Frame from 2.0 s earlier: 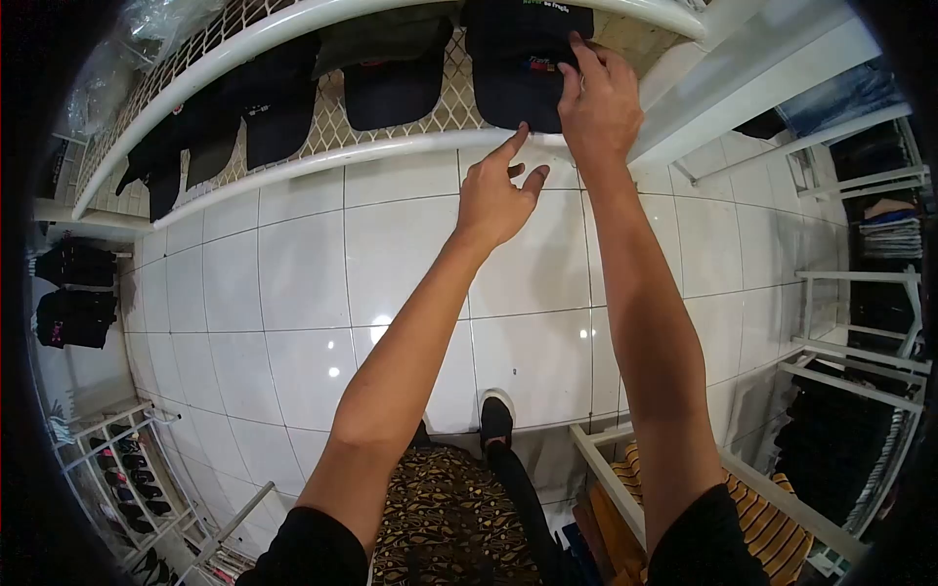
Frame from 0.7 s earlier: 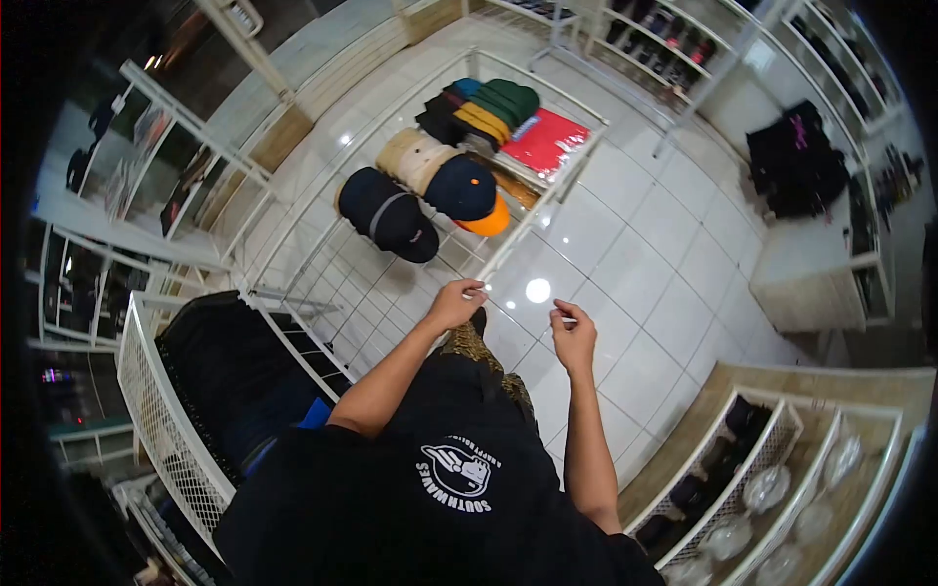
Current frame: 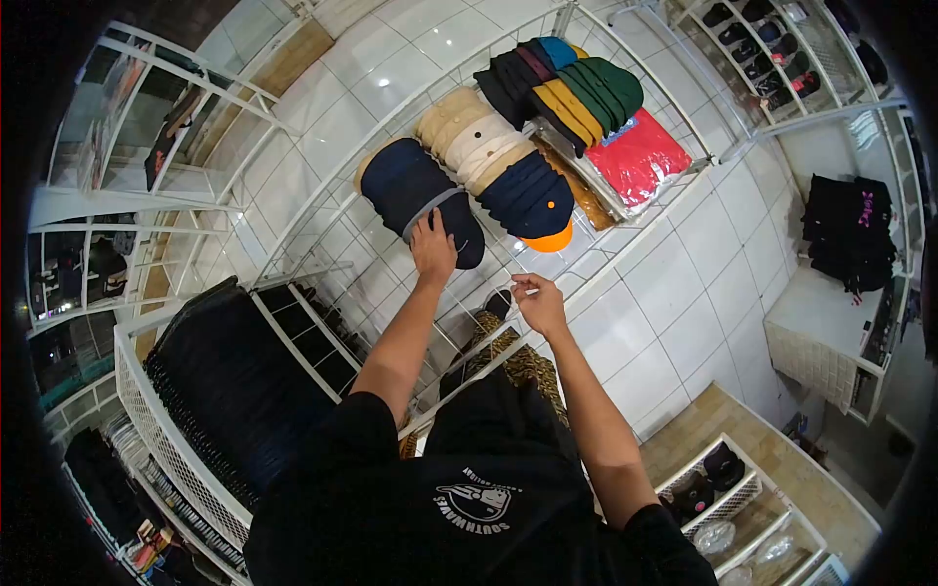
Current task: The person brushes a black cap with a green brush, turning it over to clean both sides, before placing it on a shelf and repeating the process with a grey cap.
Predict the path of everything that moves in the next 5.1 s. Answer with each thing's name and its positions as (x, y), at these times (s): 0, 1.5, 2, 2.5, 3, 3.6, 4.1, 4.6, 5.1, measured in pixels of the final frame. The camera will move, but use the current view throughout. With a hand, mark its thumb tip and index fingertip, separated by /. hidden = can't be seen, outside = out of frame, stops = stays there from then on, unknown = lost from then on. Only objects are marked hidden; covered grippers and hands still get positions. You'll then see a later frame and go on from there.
black cap with pink and white logo: (457, 234) outside outside outside outside (717, 578) (716, 583) outside outside
green brush: hidden outside outside outside (717, 579) (741, 539) (747, 531) (706, 573) outside
left hand: (453, 235)/(434, 203) (692, 583)/(690, 575) outside outside (730, 568)/(708, 563) (760, 516)/(729, 521) (762, 515)/(731, 525) (723, 565)/(710, 557) outside/(683, 579)
right hand: (515, 284)/(514, 274) outside outside outside (710, 579)/(733, 584) (732, 539)/(757, 543) (735, 533)/(764, 537) (694, 576)/(715, 584) outside

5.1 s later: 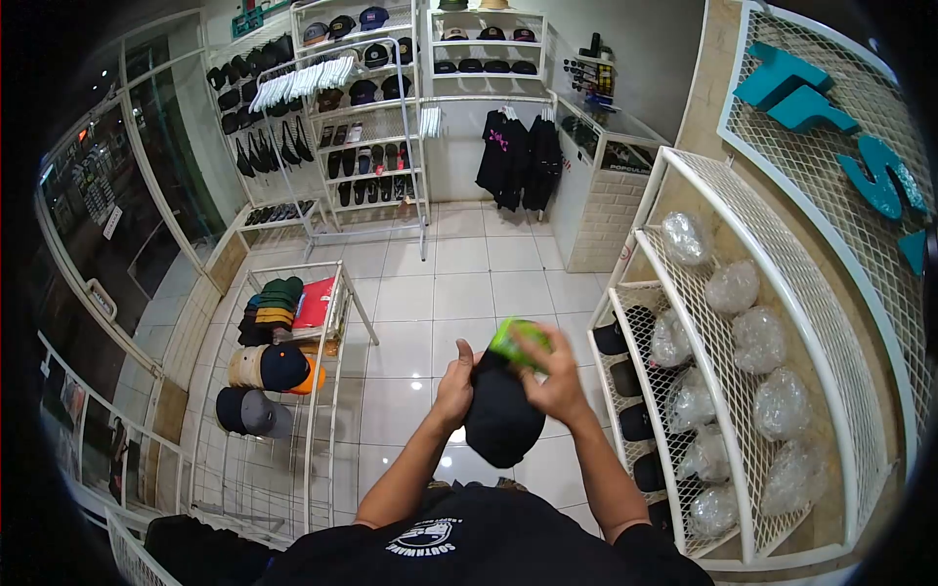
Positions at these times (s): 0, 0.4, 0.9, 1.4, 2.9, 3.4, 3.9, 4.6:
black cap with pink and white logo: (503, 413) (515, 419) (522, 424) (523, 421) (512, 428) (514, 434) (513, 423) (511, 436)
green brush: (520, 344) (535, 356) (541, 373) (570, 365) (543, 395) (537, 386) (558, 375) (527, 393)
left hand: (458, 336)/(505, 355) (479, 343)/(521, 364) (505, 362)/(528, 380) (505, 382)/(523, 394) (487, 383)/(511, 389) (500, 386)/(521, 395) (493, 382)/(513, 395) (491, 388)/(513, 400)
right hand: (518, 363)/(510, 325) (535, 380)/(521, 346) (539, 392)/(532, 360) (560, 381)/(568, 345) (539, 413)/(537, 378) (535, 402)/(531, 366) (544, 390)/(552, 352) (525, 410)/(518, 378)

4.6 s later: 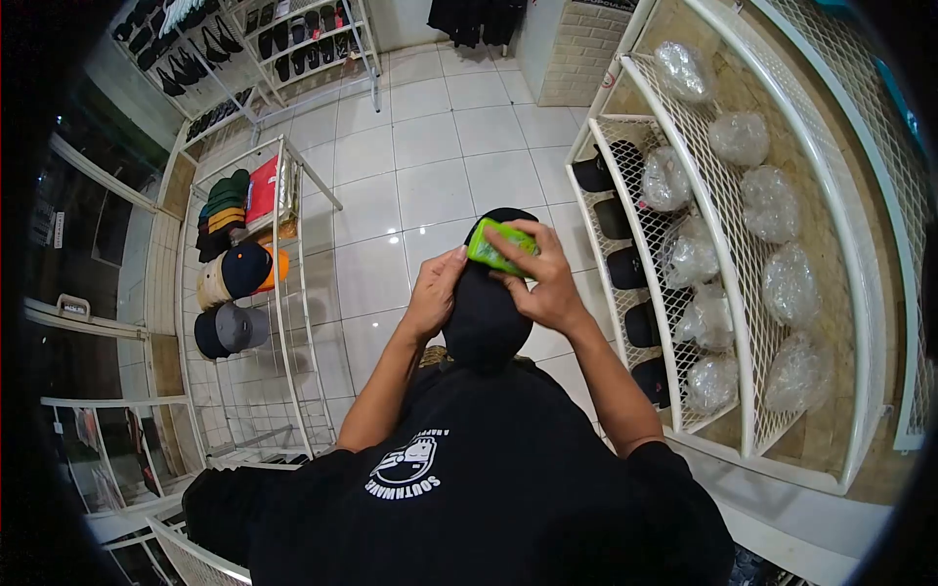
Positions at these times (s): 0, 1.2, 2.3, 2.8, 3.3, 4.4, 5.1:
black cap with pink and white logo: (487, 303) (487, 290) (536, 302) (531, 314) (492, 291) (533, 292) (512, 307)
green brush: (501, 246) (533, 229) (547, 233) (529, 221) (535, 246) (518, 213) (508, 258)
left hand: (455, 245)/(484, 256) (458, 242)/(484, 256) (506, 276)/(510, 253) (496, 286)/(502, 267) (467, 272)/(471, 248) (493, 295)/(498, 283) (472, 276)/(478, 258)
right hand: (501, 269)/(487, 230) (529, 249)/(525, 204) (551, 244)/(541, 196) (528, 249)/(519, 191) (537, 276)/(514, 229) (516, 240)/(503, 186) (519, 286)/(492, 243)

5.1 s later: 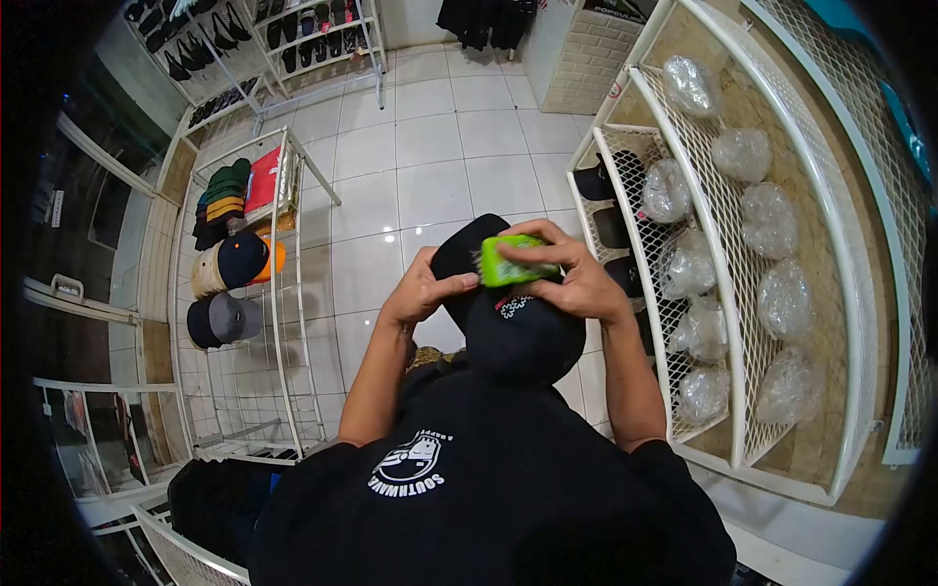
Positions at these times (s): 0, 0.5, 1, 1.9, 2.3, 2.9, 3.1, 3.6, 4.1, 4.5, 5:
black cap with pink and white logo: (513, 311) (495, 299) (505, 296) (476, 298) (472, 295) (478, 299) (476, 276) (488, 240) (503, 248) (511, 245) (486, 263)
green brush: (513, 261) (540, 246) (517, 212) (517, 266) (510, 244) (497, 243) (518, 213) (559, 228) (560, 219) (578, 225) (543, 226)
left hand: (475, 277)/(481, 260) (456, 275)/(463, 255) (459, 281)/(467, 255) (447, 262)/(452, 240) (432, 265)/(439, 235) (444, 256)/(452, 234) (438, 247)/(444, 231) (439, 237)/(447, 223) (473, 255)/(468, 236) (446, 231)/(470, 232) (454, 250)/(473, 232)
right hand: (522, 289)/(498, 245) (534, 265)/(524, 218) (513, 237)/(504, 186) (519, 292)/(492, 247) (511, 270)/(498, 222) (500, 270)/(481, 224) (506, 236)/(504, 193) (563, 227)/(552, 195) (563, 215)/(551, 187) (585, 221)/(564, 192) (551, 233)/(526, 195)

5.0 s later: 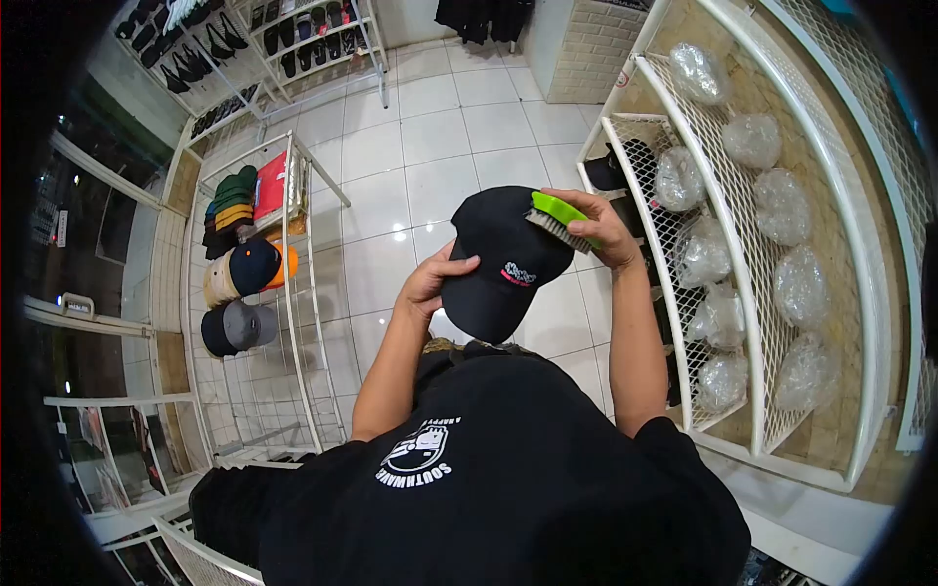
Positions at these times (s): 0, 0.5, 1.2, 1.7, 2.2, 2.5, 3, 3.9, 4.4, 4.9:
black cap with pink and white logo: (506, 261) (427, 238) (370, 234) (362, 232) (351, 221) (326, 186) (329, 208) (310, 243) (306, 225) (317, 219)
green brush: (561, 221) (454, 170) (435, 182) (390, 179) (428, 176) (390, 228) (385, 215) (311, 213) (315, 210) (333, 195)
left hand: (473, 249)/(490, 229) (423, 215)/(434, 200) (373, 217)/(391, 206) (347, 203)/(369, 189) (334, 193)/(350, 181) (316, 177)/(323, 168) (297, 188)/(315, 186) (296, 213)/(315, 214) (298, 212)/(316, 206) (303, 213)/(320, 205)
right hand: (570, 228)/(542, 190) (442, 186)/(458, 136) (432, 198)/(431, 160) (383, 196)/(391, 157) (414, 182)/(428, 150) (392, 214)/(386, 210) (379, 212)/(385, 193) (315, 228)/(307, 187) (314, 215)/(318, 176) (327, 199)/(336, 163)

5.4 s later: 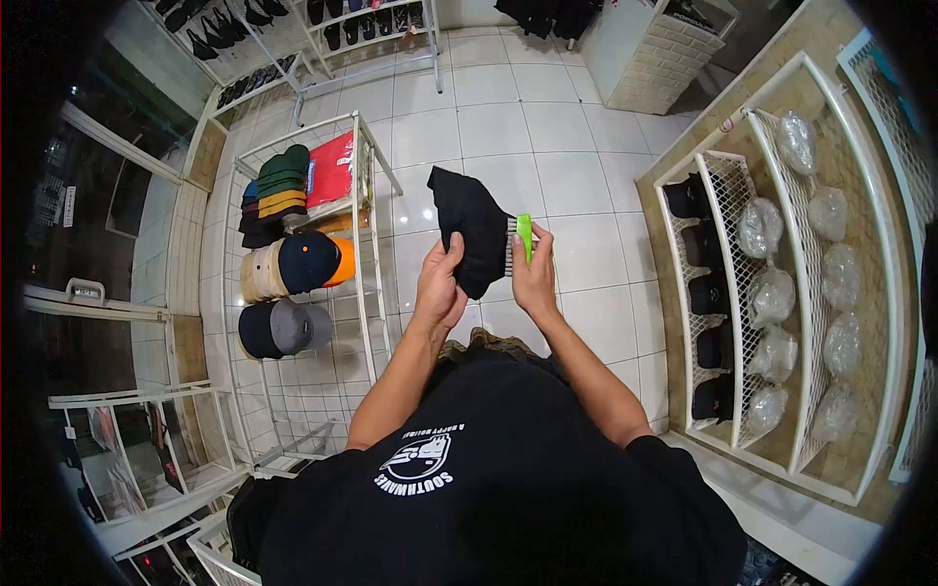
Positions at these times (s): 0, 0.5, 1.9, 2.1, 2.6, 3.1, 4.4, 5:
black cap with pink and white logo: (471, 231) (479, 256) (516, 271) (512, 268) (501, 264) (510, 270) (517, 269) (512, 258)
green brush: (520, 240) (503, 228) (561, 230) (565, 256) (539, 247) (538, 211) (547, 208) (568, 215)
left hand: (454, 230)/(473, 217) (465, 239)/(480, 225) (488, 257)/(503, 245) (482, 257)/(496, 241) (509, 288)/(511, 265) (509, 289)/(510, 268) (511, 290)/(516, 262) (502, 285)/(505, 251)
right hand: (514, 235)/(535, 219) (502, 234)/(518, 194) (559, 227)/(560, 200) (568, 242)/(555, 224) (530, 258)/(539, 212) (532, 221)/(538, 179) (535, 220)/(539, 179) (561, 218)/(573, 183)

